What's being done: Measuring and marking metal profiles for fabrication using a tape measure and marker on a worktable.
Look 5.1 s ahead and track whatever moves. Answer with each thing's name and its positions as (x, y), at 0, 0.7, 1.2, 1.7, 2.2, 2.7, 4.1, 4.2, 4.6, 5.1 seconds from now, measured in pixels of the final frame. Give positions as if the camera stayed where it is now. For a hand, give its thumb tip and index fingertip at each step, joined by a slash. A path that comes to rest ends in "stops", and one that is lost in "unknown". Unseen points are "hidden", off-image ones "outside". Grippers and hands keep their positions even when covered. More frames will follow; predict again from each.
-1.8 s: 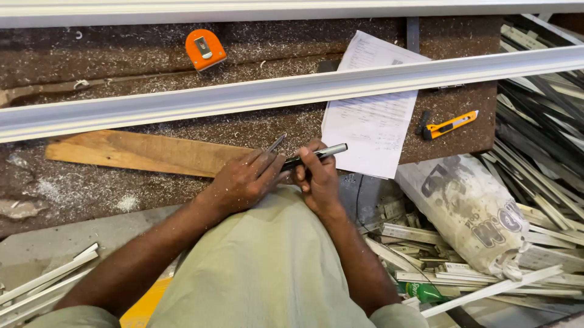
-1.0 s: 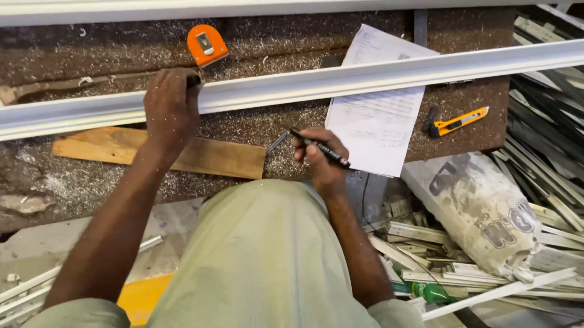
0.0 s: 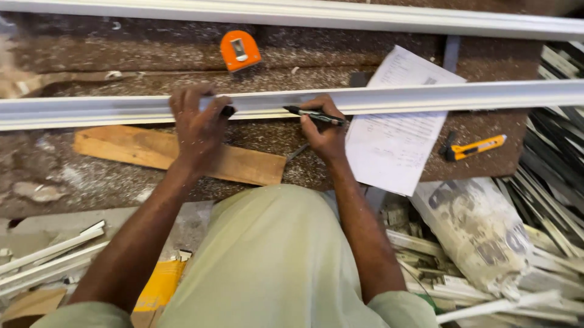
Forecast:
long white metal profile: (287, 104) (288, 103) (274, 104) (271, 104) (270, 106) (273, 104) (277, 102) stops
left hand: (227, 111)/(228, 104) (226, 107)/(226, 101) (225, 109)/(224, 98) (224, 109)/(223, 99) (223, 111)/(223, 99) (225, 109)/(223, 99) (224, 108)/(224, 97) stops
right hand: (304, 117)/(305, 110) (302, 117)/(302, 109) (303, 114)/(305, 108) (296, 113)/(297, 106) (293, 113)/(294, 106) (298, 111)/(298, 105) (309, 111)/(310, 107) (308, 111)/(309, 107) (307, 110)/(307, 106) (307, 106)/(308, 103)

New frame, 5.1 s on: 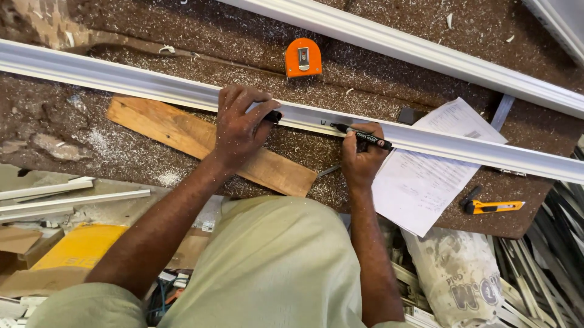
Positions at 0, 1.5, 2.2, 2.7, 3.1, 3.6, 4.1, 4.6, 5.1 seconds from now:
black and silver marker: (363, 137) (364, 136) (365, 135) (374, 136) (387, 144) (414, 179) (447, 211) (438, 204) (491, 251)
black marker cap: (274, 117) (277, 116) (279, 115) (279, 114) (278, 58) (306, 26) (332, 172) stops
long white metal profile: (358, 31) (358, 31) (358, 31) (358, 31) (358, 31) (360, 45) (363, 131) (370, 142) (402, 171)
left hand: (270, 116)/(275, 105) (273, 113)/(279, 103) (272, 113)/(279, 103) (272, 113)/(279, 103) (280, 58)/(279, 52) (302, 20)/(303, 17) (312, 115)/(306, 113) (305, 158)/(312, 154) (329, 194)/(327, 201)
right hand: (352, 133)/(353, 130) (353, 132)/(355, 129) (354, 131)/(356, 128) (365, 133)/(367, 129) (376, 142)/(381, 137) (402, 175)/(410, 170) (445, 202)/(447, 191) (431, 190)/(441, 190) (507, 221)/(513, 228)

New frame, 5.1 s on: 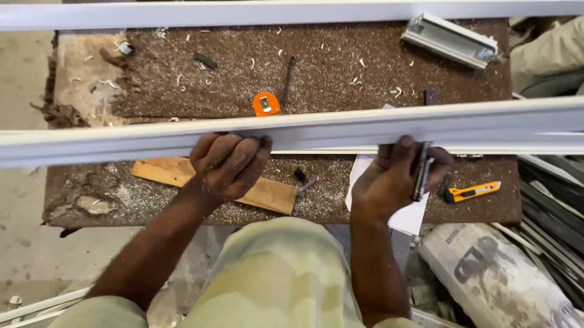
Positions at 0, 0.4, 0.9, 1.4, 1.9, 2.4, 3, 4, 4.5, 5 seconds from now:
black and silver marker: (421, 173) (432, 194) (359, 225) (339, 198) (337, 191) (331, 190) (331, 191) (338, 192) stops
long white metal profile: (328, 130) (333, 136) (316, 185) (313, 183) (307, 178) stops
left hand: (264, 140)/(262, 143) (284, 139)/(306, 118) (289, 199)/(297, 170) stops
right hand: (412, 139)/(430, 150) (420, 158)/(441, 166) (369, 225)/(351, 205) (324, 196)/(327, 190) (323, 190)/(325, 184) (318, 190)/(319, 183) (319, 190)/(319, 183) (325, 189)/(326, 183) stops

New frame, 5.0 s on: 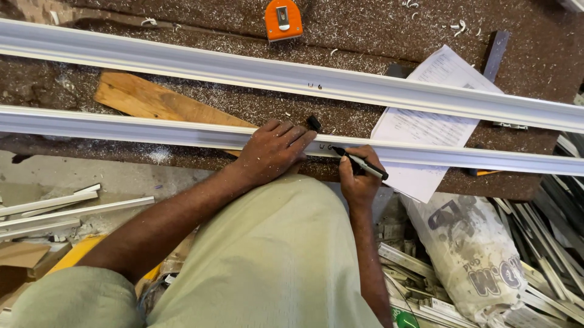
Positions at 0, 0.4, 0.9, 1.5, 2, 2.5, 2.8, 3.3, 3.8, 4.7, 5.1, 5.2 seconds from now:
black and silver marker: (360, 163) (380, 181) (411, 206) (409, 194) (382, 178) (371, 177) (376, 177) (372, 163) (366, 129) (356, 135) stops
black marker cap: (313, 123) (313, 123) (313, 123) (324, 136) (334, 148) (332, 164) (333, 166) (337, 158) (337, 131) (334, 138) stops
long white metal profile: (314, 82) (314, 82) (314, 82) (314, 82) (314, 82) (314, 82) (314, 82) (314, 82) (314, 82) (320, 83) (328, 100) (327, 100)
long white metal profile: (326, 146) (324, 148) (324, 91) (329, 72) (329, 72) (329, 72) (329, 72) (329, 72) (329, 72) (327, 80) (339, 95) (337, 97)
left hand: (304, 159)/(312, 132) (305, 161)/(311, 131) (302, 103)/(304, 65) (308, 128)/(320, 115) (329, 154)/(335, 144) (320, 170)/(339, 151) (323, 168)/(344, 149) (333, 155)/(347, 132) (274, 84)/(278, 51) (293, 76)/(278, 68) (301, 88)/(287, 79) (307, 79)/(293, 76)
right hand: (345, 157)/(348, 152) (362, 168)/(367, 163) (386, 187)/(396, 182) (383, 181)/(390, 175) (358, 166)/(363, 163) (343, 171)/(345, 165) (344, 168)/(344, 164) (345, 155)/(343, 151) (358, 130)/(350, 136) (353, 96)/(344, 97) (358, 106)/(361, 101) (356, 108)/(361, 99)

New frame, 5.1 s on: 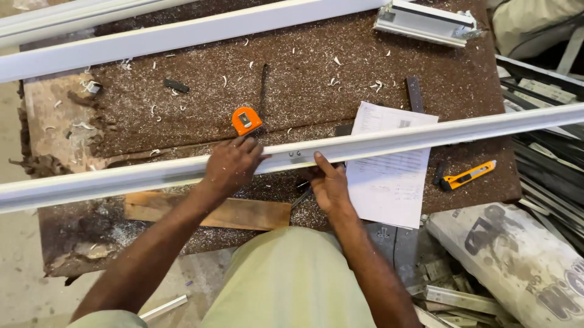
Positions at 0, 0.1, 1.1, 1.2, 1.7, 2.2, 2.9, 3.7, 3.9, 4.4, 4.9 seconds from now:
long white metal profile: (295, 159) (293, 159) (312, 170) (323, 170) (323, 171) (322, 189) (283, 163) (230, 36) (220, 33) (211, 24) (211, 24)
long white metal profile: (295, 153) (293, 155) (311, 163) (313, 164) (310, 162) (318, 186) (279, 158) (225, 29) (214, 28) (206, 17) (206, 17)
long white grooved metal profile: (78, 18) (78, 18) (78, 18) (78, 18) (78, 18) (78, 18) (78, 18) (78, 18) (78, 18) outside outside
left hand: (266, 156)/(255, 153) (268, 149)/(258, 150) (274, 169)/(272, 157) (276, 173)/(274, 160) (277, 199)/(274, 159) (277, 216)/(290, 161) (242, 186)/(242, 146) (215, 66)/(211, 28) (220, 61)/(213, 24) outside (190, 3)/(191, 1)
right hand: (317, 156)/(322, 151) (315, 158)/(321, 150) (359, 167)/(333, 145) (358, 170)/(333, 146) (358, 160)/(315, 142) (371, 163)/(339, 139) (369, 127)/(360, 111) (368, 185)/(364, 176) (365, 182)/(363, 173) (355, 185)/(356, 177) (353, 188)/(353, 180)

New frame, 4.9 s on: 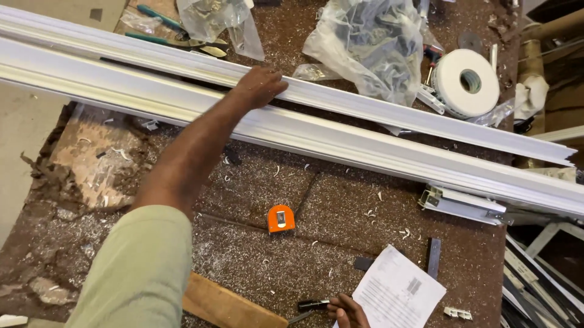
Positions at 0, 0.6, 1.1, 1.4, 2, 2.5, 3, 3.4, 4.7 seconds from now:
long white grooved metal profile: (287, 88) (298, 77) (311, 89) (308, 91) (345, 104) stops
long white flat-faced metal profile: (287, 119) (287, 119) (287, 119) (287, 119) (324, 135) (363, 133) (382, 266) outside hidden
left hand: (277, 89)/(279, 88) (280, 70)/(284, 65) (289, 102)/(286, 68) (294, 112)/(293, 71) (296, 147)/(300, 121) (298, 130)/(304, 106) (297, 236)/(299, 227) (268, 286)/(284, 243) outside
right hand: (342, 307)/(343, 296) (342, 303)/(340, 293) (344, 308)/(338, 297) (347, 310)/(340, 297) (338, 306)/(336, 293) (347, 308)/(345, 293) (382, 287)/(388, 246) (376, 295)/(383, 271) outside

